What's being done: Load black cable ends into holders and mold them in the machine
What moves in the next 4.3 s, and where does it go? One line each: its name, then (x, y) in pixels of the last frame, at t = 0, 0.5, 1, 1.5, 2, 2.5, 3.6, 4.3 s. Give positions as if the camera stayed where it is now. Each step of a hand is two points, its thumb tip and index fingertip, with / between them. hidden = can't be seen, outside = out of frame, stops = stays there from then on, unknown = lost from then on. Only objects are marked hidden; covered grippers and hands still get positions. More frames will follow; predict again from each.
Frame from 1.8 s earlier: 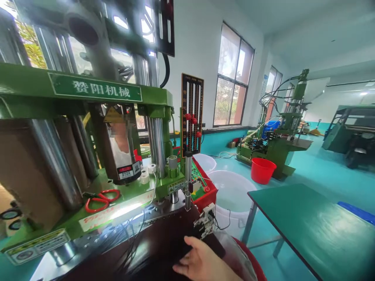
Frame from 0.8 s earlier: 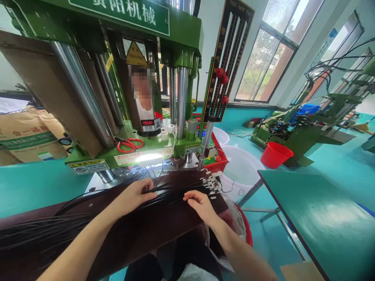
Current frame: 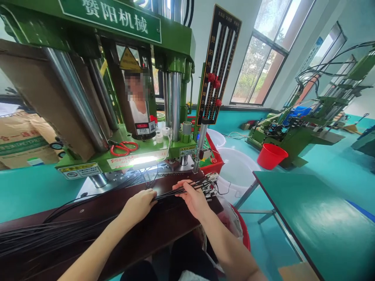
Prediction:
bunch of black cables with metal plugs: (170, 194) (160, 200) (165, 243) (177, 226) (157, 212) (156, 216) (164, 215) (170, 219)
metal holder bar: hidden hidden hidden hidden (173, 169) (174, 184) (182, 186) (177, 191)
left hand: (154, 200)/(155, 202) (144, 208)/(155, 202) (172, 262)/(170, 264) (184, 217)/(187, 229) (168, 198)/(167, 203) (165, 200)/(165, 206) (173, 203)/(174, 207) (182, 206)/(177, 213)
right hand: (185, 183)/(180, 184) (185, 185)/(178, 180) (152, 252)/(133, 255) (169, 225)/(154, 209) (177, 174)/(174, 170) (189, 194)/(184, 193) (191, 199)/(187, 191) (190, 202)/(183, 195)

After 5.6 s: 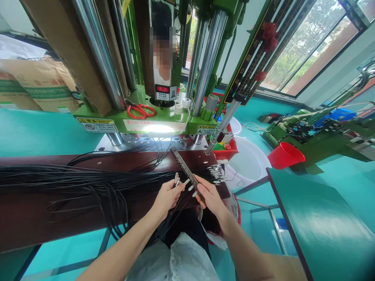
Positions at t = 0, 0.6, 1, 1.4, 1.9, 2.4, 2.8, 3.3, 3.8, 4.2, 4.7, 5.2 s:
bunch of black cables with metal plugs: (175, 194) (174, 194) (175, 195) (175, 196) (177, 195) (175, 196) (174, 195) (173, 197) (173, 191) (176, 178) stops
bunch of black cables with molded ends: (157, 155) (157, 155) (157, 155) (157, 155) (157, 155) (157, 155) (157, 155) (157, 155) (157, 155) (157, 155) (155, 135) (158, 136)
left hand: (187, 183)/(181, 189) (175, 175)/(176, 179) (181, 178)/(177, 183) (181, 178)/(177, 184) (172, 172)/(172, 179) (174, 173)/(171, 181) (165, 167)/(166, 175) (171, 171)/(165, 182) (175, 162)/(173, 169) (156, 144)/(149, 143) (166, 155)/(158, 148) (165, 156)/(159, 150)
right hand: (198, 184)/(193, 175) (198, 183)/(194, 174) (198, 183)/(193, 175) (195, 186)/(190, 176) (198, 183)/(193, 175) (196, 186)/(190, 177) (196, 185)/(191, 177) (196, 186)/(189, 179) (195, 177)/(189, 172) (192, 173)/(194, 172) unknown

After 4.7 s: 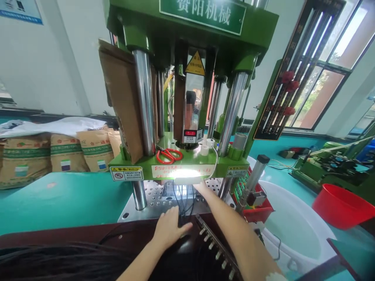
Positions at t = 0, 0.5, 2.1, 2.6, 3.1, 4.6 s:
metal holder bar: hidden hidden hidden (183, 183) (171, 199) (198, 207)
bunch of black cables with molded ends: (183, 208) (184, 208) (181, 204) (185, 213) (163, 261) outside
left hand: (189, 223)/(179, 210) (186, 223)/(180, 213) (184, 188)/(191, 186) (192, 201)/(196, 204) (182, 246)/(180, 262) outside

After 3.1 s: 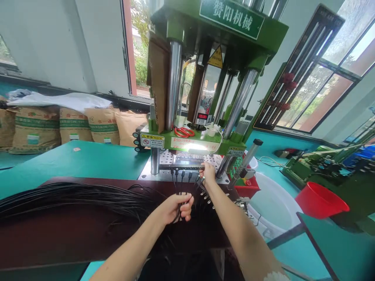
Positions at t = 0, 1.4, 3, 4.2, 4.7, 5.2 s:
metal holder bar: (182, 167) (201, 178) (191, 175) stops
bunch of black cables with molded ends: (182, 195) outside outside hidden hidden outside
left hand: (191, 193)/(191, 201) (2, 179)/outside (32, 209)/(39, 191) unknown
right hand: (205, 162)/(203, 164) (215, 187)/(215, 184) (219, 207)/(217, 203) stops

